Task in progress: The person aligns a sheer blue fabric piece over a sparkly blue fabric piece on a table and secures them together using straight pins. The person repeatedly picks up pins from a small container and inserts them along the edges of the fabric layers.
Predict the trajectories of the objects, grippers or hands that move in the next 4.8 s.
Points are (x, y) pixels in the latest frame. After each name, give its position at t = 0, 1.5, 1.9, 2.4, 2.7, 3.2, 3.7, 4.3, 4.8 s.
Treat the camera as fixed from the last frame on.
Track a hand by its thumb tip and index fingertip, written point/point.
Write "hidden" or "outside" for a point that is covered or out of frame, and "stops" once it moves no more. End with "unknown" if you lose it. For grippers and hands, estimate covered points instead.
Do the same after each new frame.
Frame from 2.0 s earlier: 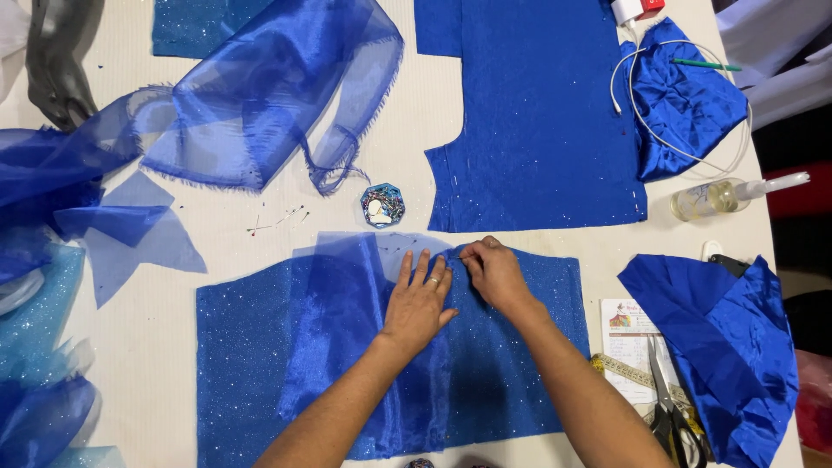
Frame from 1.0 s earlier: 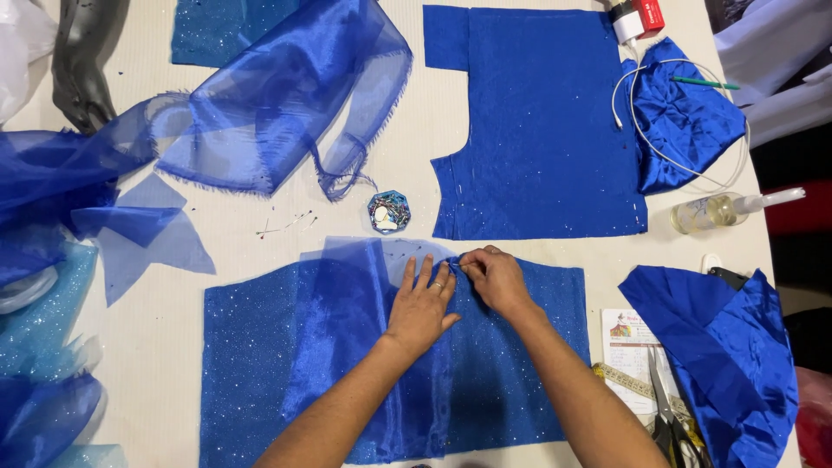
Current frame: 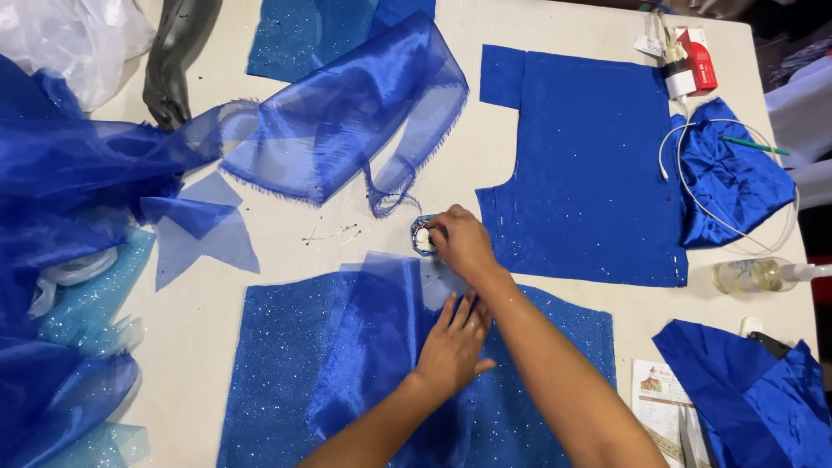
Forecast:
straight pin: (428, 229) (497, 420) (485, 409) (490, 350) (500, 330) (493, 327) (490, 327) stops
left hand: (494, 365)/(488, 307) (492, 442)/(492, 412) (476, 409)/(469, 417) (479, 361)/(477, 358) (486, 378)/(482, 340) stops
right hand: (434, 229)/(429, 227) (505, 423)/(503, 422) (490, 417)/(489, 418) (496, 361)/(495, 358) (507, 334)/(503, 332) (502, 329)/(498, 328) (500, 333)/(496, 328) stops

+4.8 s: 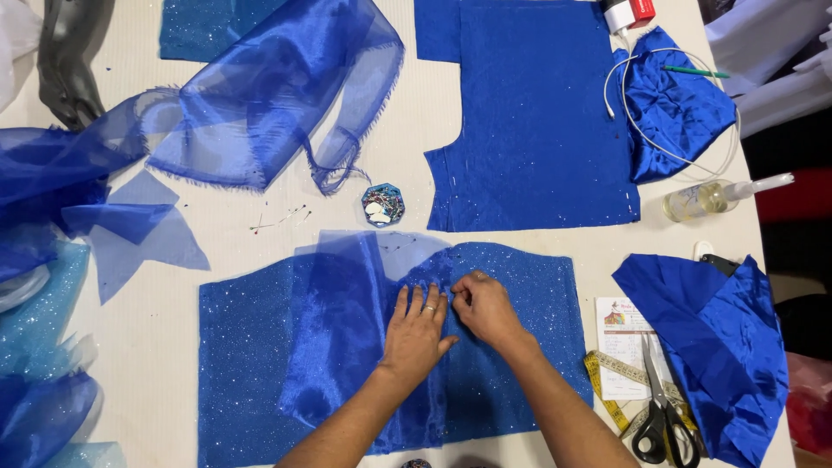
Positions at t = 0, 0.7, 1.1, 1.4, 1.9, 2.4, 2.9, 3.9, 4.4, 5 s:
straight pin: hidden hidden hidden hidden hidden hidden hidden hidden (257, 211) (516, 344)
left hand: (457, 340)/(443, 298) (457, 341)/(444, 297) (458, 343)/(443, 299) (458, 343)/(442, 300) (460, 341)/(444, 294) (461, 341)/(443, 294) (461, 342)/(444, 294) (269, 239)/(253, 209) (257, 227)/(247, 216) (520, 337)/(514, 333)
right hand: (460, 296)/(455, 293) (463, 292)/(455, 290) (462, 292)/(458, 289) (462, 294)/(458, 293) (463, 289)/(454, 289) (459, 288)/(452, 289) (452, 289)/(460, 288) (499, 307)/(505, 308) (529, 370)/(537, 367) (517, 349)/(524, 337)

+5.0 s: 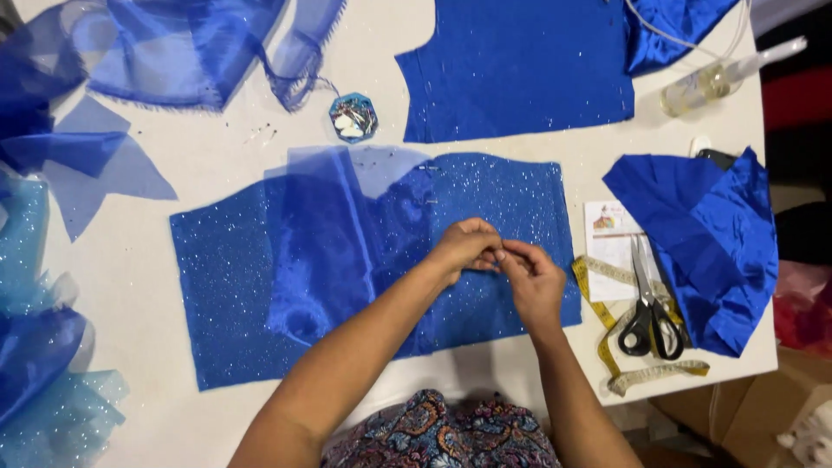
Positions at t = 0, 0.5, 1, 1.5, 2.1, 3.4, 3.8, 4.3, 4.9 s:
straight pin: (499, 250) (487, 266) (497, 292) (461, 316) (436, 316) (430, 307) stops
left hand: (504, 244)/(498, 240) (491, 258)/(485, 255) (418, 283)/(418, 282) (416, 336)/(407, 315) (417, 334)/(420, 318) (422, 349)/(422, 321) stops
right hand: (500, 253)/(507, 241) (491, 267)/(493, 261) (501, 296)/(497, 291) (470, 321)/(464, 318) (445, 317)/(441, 317) (443, 309)/(436, 309) stops

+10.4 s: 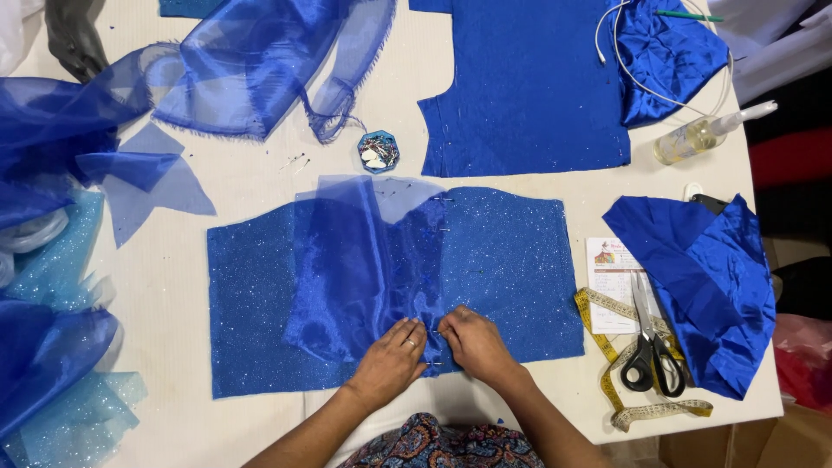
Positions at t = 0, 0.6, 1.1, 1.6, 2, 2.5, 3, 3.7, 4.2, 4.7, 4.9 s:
straight pin: hidden (453, 313) (479, 270) (463, 284) (460, 295) (450, 330) (447, 324) (441, 234) (463, 248) (450, 252) (447, 252)
left hand: (429, 368)/(428, 330) (433, 367)/(428, 332) (439, 352)/(433, 301) (438, 356)/(434, 299) (434, 358)/(434, 298) (432, 359)/(432, 297) (426, 345)/(426, 326) (429, 351)/(422, 332) (436, 317)/(434, 278) (447, 303)/(433, 266) (447, 303)/(432, 266)
right hand: (446, 330)/(443, 335) (452, 319)/(453, 314) (481, 273)/(485, 277) (468, 288)/(465, 287) (466, 298)/(462, 299) (460, 333)/(456, 336) (458, 328)/(454, 330) (450, 241)/(447, 242) (468, 250)/(464, 247) (457, 257)/(453, 256) (455, 256)/(451, 256)

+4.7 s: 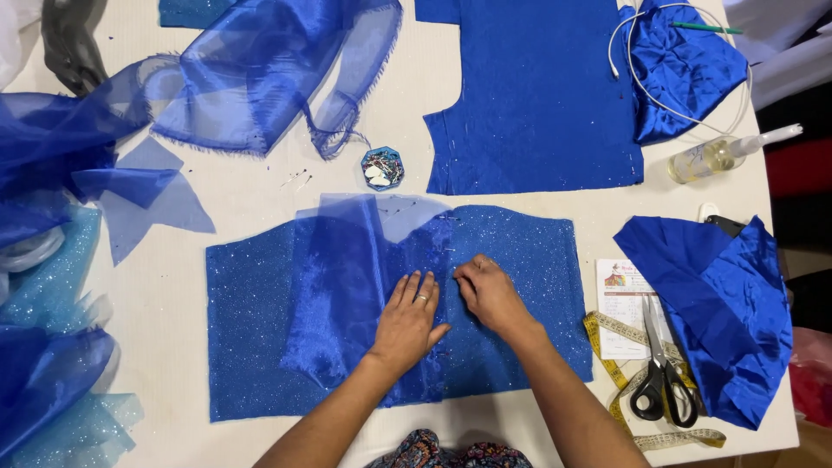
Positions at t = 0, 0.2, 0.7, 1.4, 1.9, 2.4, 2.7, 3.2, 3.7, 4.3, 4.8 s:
left hand: (449, 328)/(435, 288) (448, 328)/(434, 288) (448, 326)/(435, 287) (451, 326)/(437, 287) (448, 326)/(435, 287) (448, 325)/(435, 287) (447, 326)/(433, 284) (448, 326)/(431, 284) (448, 324)/(432, 283) (467, 352)/(449, 286) (453, 309)/(427, 253)
right hand: (459, 280)/(456, 279) (458, 279)/(453, 279) (457, 281)/(454, 280) (458, 281)/(453, 280) (457, 282)/(453, 281) (455, 280)/(452, 281) (456, 281)/(452, 281) (458, 282)/(455, 282) (452, 281)/(449, 281) (450, 277)/(443, 259) (409, 199)/(410, 182)

